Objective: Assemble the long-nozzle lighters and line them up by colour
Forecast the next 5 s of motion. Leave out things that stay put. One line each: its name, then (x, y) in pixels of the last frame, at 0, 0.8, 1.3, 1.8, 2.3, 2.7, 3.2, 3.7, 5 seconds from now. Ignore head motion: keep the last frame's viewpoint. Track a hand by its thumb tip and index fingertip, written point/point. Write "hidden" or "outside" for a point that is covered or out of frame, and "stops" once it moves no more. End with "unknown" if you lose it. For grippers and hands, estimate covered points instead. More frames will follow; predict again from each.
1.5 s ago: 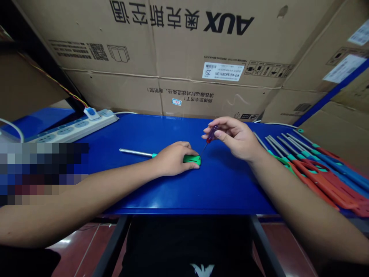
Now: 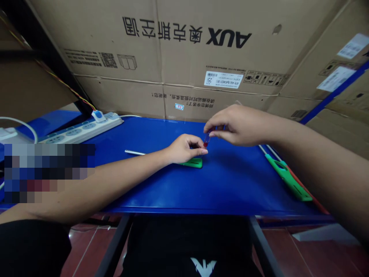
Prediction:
green long-nozzle lighter: (186, 162) (189, 162) (188, 164) (186, 163) (186, 163) (185, 164) (185, 165) (185, 164) (179, 165)
small purple and red screwdriver: (206, 142) (205, 147) (206, 151) (204, 149) stops
left hand: (209, 153)/(202, 153) (209, 154)/(203, 159) (208, 158)/(204, 162) (205, 156)/(203, 162) (204, 157)/(202, 162) (203, 159)/(203, 165) (202, 159)/(202, 166) (202, 160)/(203, 165) (175, 174)/(182, 160)
right hand: (208, 138)/(203, 137) (199, 136)/(211, 139) (201, 137)/(215, 143) (207, 143)/(209, 146) (195, 137)/(211, 140) (200, 139)/(214, 142) (205, 146)/(206, 148) (203, 144)/(206, 145) (207, 151)/(207, 151)

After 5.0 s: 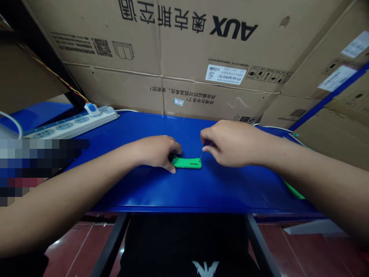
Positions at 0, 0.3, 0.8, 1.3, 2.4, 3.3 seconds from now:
green long-nozzle lighter: (179, 162) (176, 157) (181, 139) (209, 162) (231, 165) (307, 174)
small purple and red screwdriver: (205, 147) (207, 129) (200, 136) stops
left hand: (175, 172)/(182, 157) (168, 164)/(173, 153) (175, 141)/(180, 133) (223, 221)/(240, 227) (215, 237)/(215, 228) (207, 207)/(212, 203)
right hand: (209, 149)/(209, 149) (212, 128)/(210, 128) (193, 141)/(192, 132) (213, 176)/(204, 159) (234, 171)/(220, 163) (313, 184)/(308, 174)

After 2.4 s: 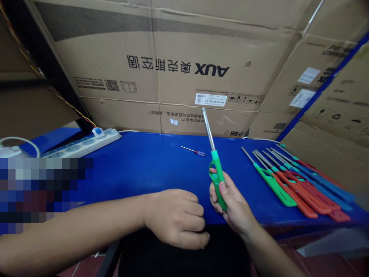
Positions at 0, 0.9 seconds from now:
green long-nozzle lighter: (218, 175) (290, 181)
left hand: (205, 244)/(206, 236) (199, 217)/(203, 213)
right hand: (220, 180)/(210, 175) (296, 190)/(292, 181)

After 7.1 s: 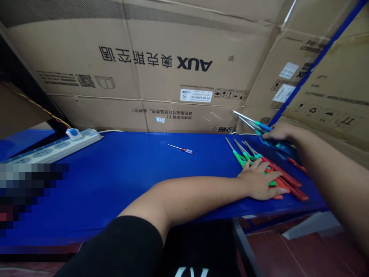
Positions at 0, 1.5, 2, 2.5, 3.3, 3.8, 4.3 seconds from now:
small purple and red screwdriver: (182, 149) (182, 149) (182, 149) (182, 149) (182, 149) (182, 149) (191, 142)
blue long-nozzle lighter: hidden (178, 160) (172, 187) (174, 197) (171, 197) (171, 197) (171, 190)
blue long-nozzle lighter: hidden (193, 173) (192, 175) (176, 179) (176, 183) (174, 184) (175, 176)
blue long-nozzle lighter: hidden hidden (185, 169) (174, 168) (183, 170) (175, 170) (179, 165)
left hand: (292, 194)/(282, 174) (170, 165)/(173, 153) (161, 192)/(163, 178) (161, 207)/(160, 187) (174, 177)/(178, 174) (171, 165)/(175, 163) (182, 190)/(184, 162)

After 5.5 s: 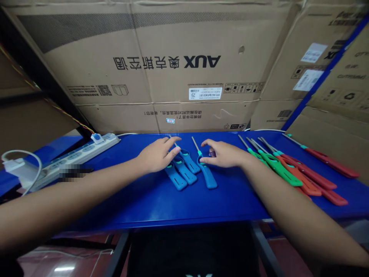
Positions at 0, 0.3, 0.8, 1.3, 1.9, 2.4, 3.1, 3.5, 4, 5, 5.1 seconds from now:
small purple and red screwdriver: (211, 153) (206, 161) (205, 157) (199, 163) (207, 142) (172, 154) (169, 156) (170, 160) (163, 165) (168, 161) (168, 160)
blue long-nozzle lighter: (174, 175) (173, 175) (153, 173) (181, 148) (166, 149) stops
blue long-nozzle lighter: (183, 169) (184, 171) (170, 170) (181, 157) (171, 155) stops
blue long-nozzle lighter: (189, 161) (191, 161) (183, 166) (183, 164) (191, 157) hidden hidden (172, 161) stops
blue long-nozzle lighter: (205, 169) (207, 172) (197, 167) (188, 178) (189, 168) (188, 174) stops
left hand: (183, 152)/(185, 141) (192, 165)/(193, 155) (180, 159)/(185, 149) (187, 168)/(191, 153) (188, 167)/(182, 160) (181, 189)/(180, 177) (184, 190)/(180, 176) (183, 191)/(181, 176) (179, 188)/(185, 174) (180, 188)/(185, 176) (180, 188)/(182, 177)
right hand: (201, 161)/(201, 147) (200, 173)/(197, 161) (203, 162)/(199, 156) (191, 169)/(198, 170) (196, 142)/(203, 148) (174, 141)/(176, 154) (156, 157)/(180, 164) (173, 169)/(182, 165) (170, 169)/(163, 167) (166, 162)/(167, 157) (168, 163)/(159, 156)

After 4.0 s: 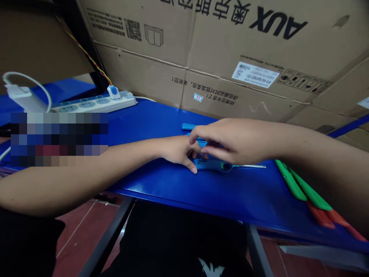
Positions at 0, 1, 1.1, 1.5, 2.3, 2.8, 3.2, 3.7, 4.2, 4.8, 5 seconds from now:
small purple and red screwdriver: (206, 146) (210, 143) (212, 143) (214, 138) (213, 144) (213, 145) (214, 146) (215, 146) (227, 142) stops
left hand: (198, 174)/(205, 160) (199, 174)/(204, 163) (199, 174)/(202, 163) (199, 174)/(200, 164) (199, 174)/(203, 161) (200, 173)/(200, 163) (200, 172)/(200, 163) (200, 172)/(199, 163) (202, 164)/(201, 165) stops
right hand: (204, 152)/(192, 147) (200, 143)/(197, 138) (202, 145)/(191, 133) (202, 139)/(193, 133) (209, 147)/(195, 138) (206, 148)/(199, 141) (208, 149)/(202, 148) (212, 152)/(195, 143) (227, 139)/(214, 132) (224, 143)/(220, 148) (224, 143)/(217, 147)

